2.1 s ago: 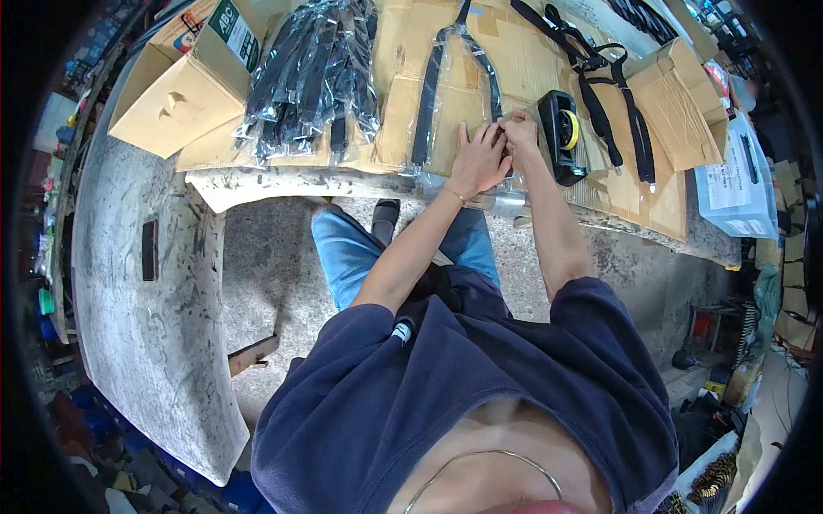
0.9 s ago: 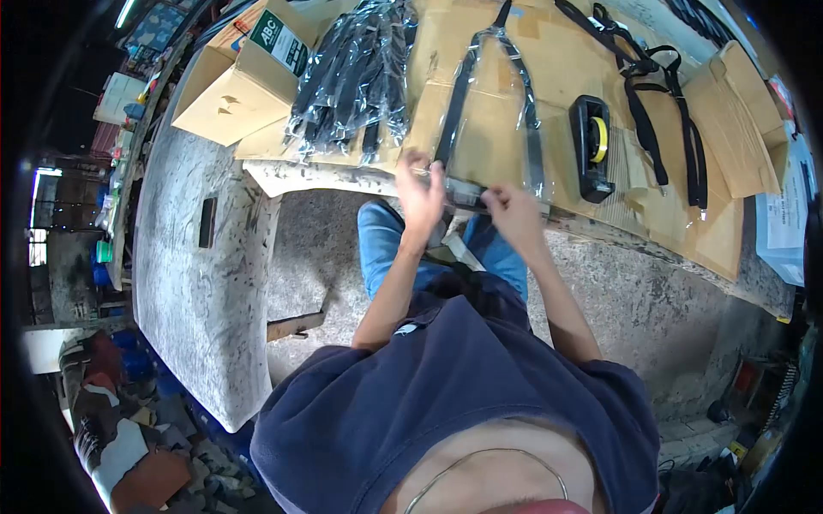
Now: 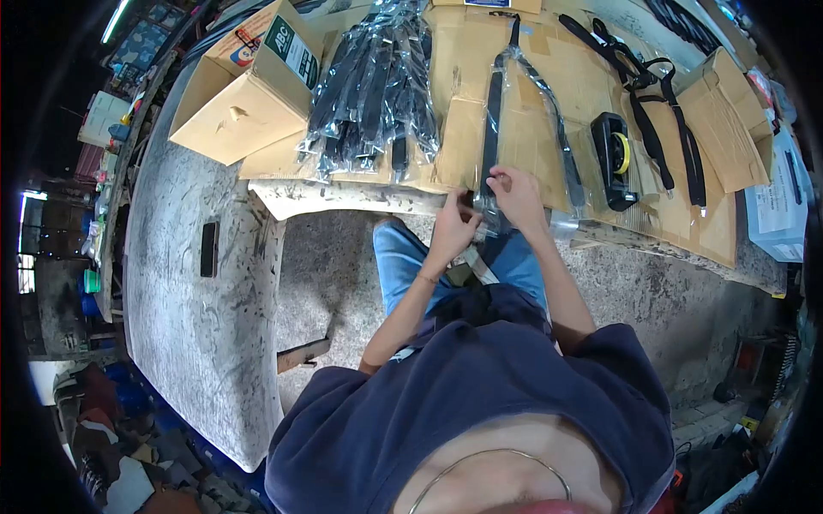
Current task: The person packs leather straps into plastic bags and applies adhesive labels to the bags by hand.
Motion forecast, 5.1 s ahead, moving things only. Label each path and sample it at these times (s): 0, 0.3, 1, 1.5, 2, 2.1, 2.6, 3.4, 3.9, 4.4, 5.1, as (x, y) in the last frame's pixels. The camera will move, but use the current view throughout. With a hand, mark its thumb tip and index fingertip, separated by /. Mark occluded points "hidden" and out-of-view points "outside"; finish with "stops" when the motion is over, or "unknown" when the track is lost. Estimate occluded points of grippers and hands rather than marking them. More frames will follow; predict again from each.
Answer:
black Y-shaped suspenders in plastic sleeves with grey tag: (496, 87) (498, 84) (492, 90) (484, 100) (475, 110) (474, 110) (478, 107) (483, 101) (483, 101) (480, 108) (479, 112)
left hand: (481, 217)/(467, 195) (479, 246)/(478, 230) (412, 244)/(412, 224) (390, 247)/(401, 234) (392, 239)/(392, 228) (393, 237)/(393, 229) (412, 235)/(415, 226) (433, 193)/(430, 162) (451, 183)/(452, 168) (453, 179)/(455, 174) (455, 181)/(456, 176)
right hand: (490, 186)/(494, 168) (490, 164)/(491, 148) (502, 81)/(502, 64) (449, 198)/(437, 171) (437, 222)/(431, 210) (437, 219)/(431, 211) (448, 222)/(439, 203) (451, 173)/(449, 172) (462, 170)/(465, 166) (443, 232)/(445, 218) (450, 227)/(451, 221)

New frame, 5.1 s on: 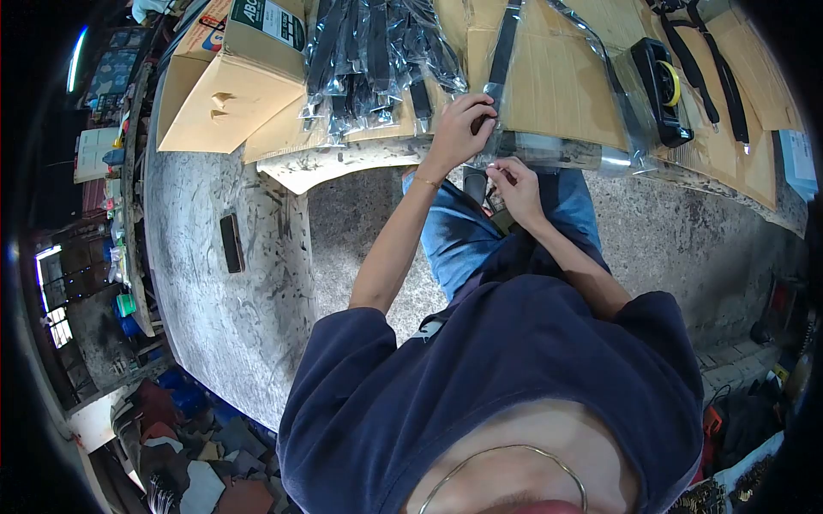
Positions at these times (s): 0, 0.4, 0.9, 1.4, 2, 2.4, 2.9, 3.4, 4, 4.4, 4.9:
black Y-shaped suspenders in plastic sleeves with grey tag: (505, 41) (507, 37) (514, 30) (519, 23) (523, 24) (520, 26) (510, 25) (500, 24) (503, 24) (503, 19) (513, 8)
small piece of clear tape: hidden hidden hidden (680, 123) (688, 135) (684, 129) (616, 98) (496, 81) (496, 79) (498, 73) hidden
right hand: (491, 174)/(492, 167) (504, 164)/(505, 153) (615, 110)/(616, 103) (681, 122)/(679, 127) (690, 144)/(690, 134) (686, 158)/(686, 131) (612, 113)/(610, 107) (495, 77)/(497, 83) (496, 83)/(495, 78) (494, 78)/(501, 65) (499, 93)/(500, 69)

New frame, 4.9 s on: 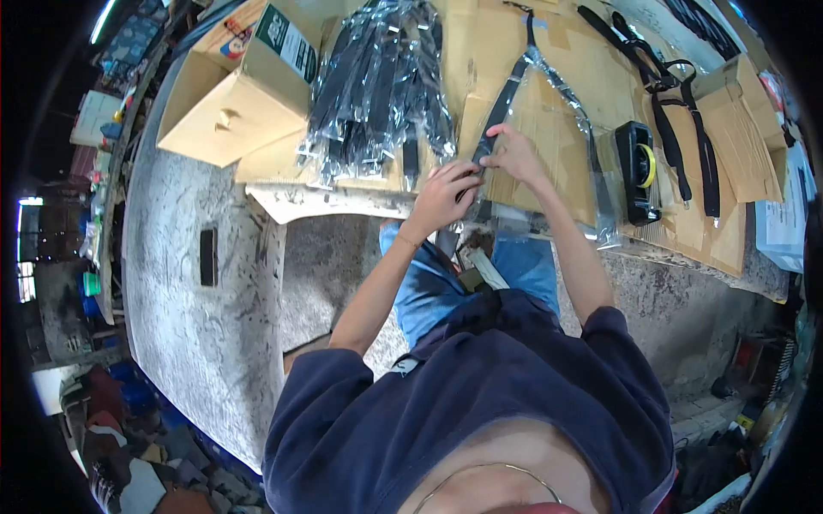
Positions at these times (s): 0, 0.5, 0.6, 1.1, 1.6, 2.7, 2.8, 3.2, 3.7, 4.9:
black Y-shaped suspenders in plastic sleeves with grey tag: (513, 84) (519, 82) (519, 78) (570, 5) (621, 4) (632, 135) (625, 142) (603, 114) (560, 105) (619, 118)
left hand: (472, 192)/(479, 184) (468, 192)/(471, 174) (469, 190)/(469, 169) (477, 146)/(477, 142) unknown
right hand: (484, 162)/(490, 139) (520, 36)/(530, 36) (520, 34)/(530, 34) outside outside unknown

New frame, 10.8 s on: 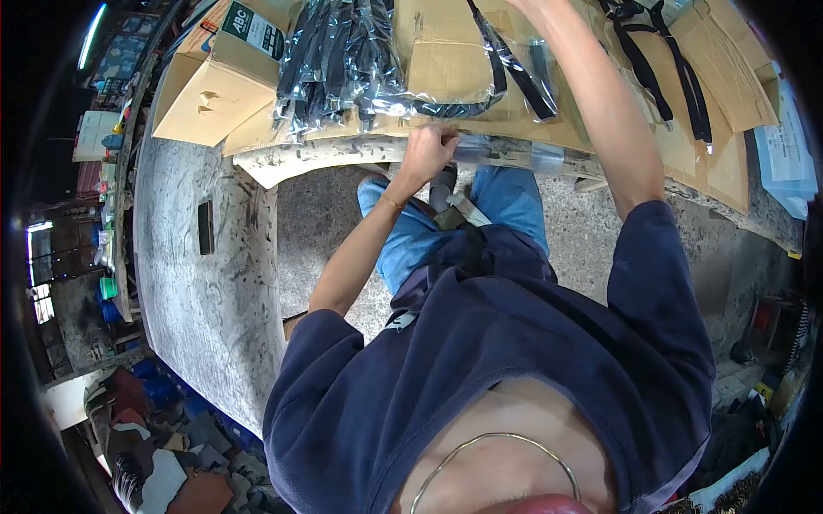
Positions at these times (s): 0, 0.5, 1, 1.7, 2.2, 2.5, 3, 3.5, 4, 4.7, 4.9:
black Y-shaped suspenders in plastic sleeves with grey tag: hidden hidden (499, 43) (465, 86) (456, 87) (444, 100) (446, 146) (435, 156) (449, 158) (446, 145) (443, 147)
long clear plastic bag: hidden hidden (333, 66) (390, 247) (333, 234) (316, 223) (316, 138) (375, 125) (375, 126) (385, 131) (384, 127)

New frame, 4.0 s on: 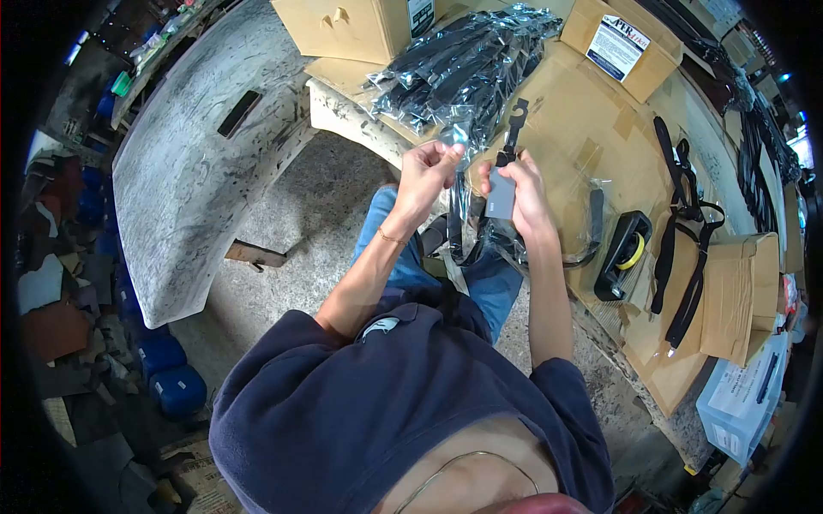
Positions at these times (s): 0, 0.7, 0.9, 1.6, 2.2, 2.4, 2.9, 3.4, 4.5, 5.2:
black Y-shaped suspenders in plastic sleeves with grey tag: (489, 234) (494, 224) (491, 223) (473, 225) (464, 221) (461, 220) (473, 219) (477, 237) (479, 242) (472, 246)
long clear plastic bag: (458, 167) (459, 175) (461, 171) (448, 173) (432, 174) (443, 176) (444, 177) (441, 163) (442, 174) (449, 187)
left hand: (461, 146)/(456, 162) (465, 168)/(461, 157) (458, 164)/(459, 167) (444, 165)/(446, 177) (433, 163)/(429, 169) (442, 175)/(442, 175) (442, 172)/(445, 174) (432, 131)/(439, 135) (427, 144)/(440, 152) (448, 164)/(451, 179)
right hand: (502, 162)/(499, 151) (480, 165)/(490, 154) (477, 166)/(486, 155) (459, 170)/(469, 162) (445, 166)/(455, 159) (449, 159)/(455, 158) (459, 154)/(463, 155) (460, 195)/(466, 208) (457, 203)/(464, 218) (447, 205)/(467, 179)

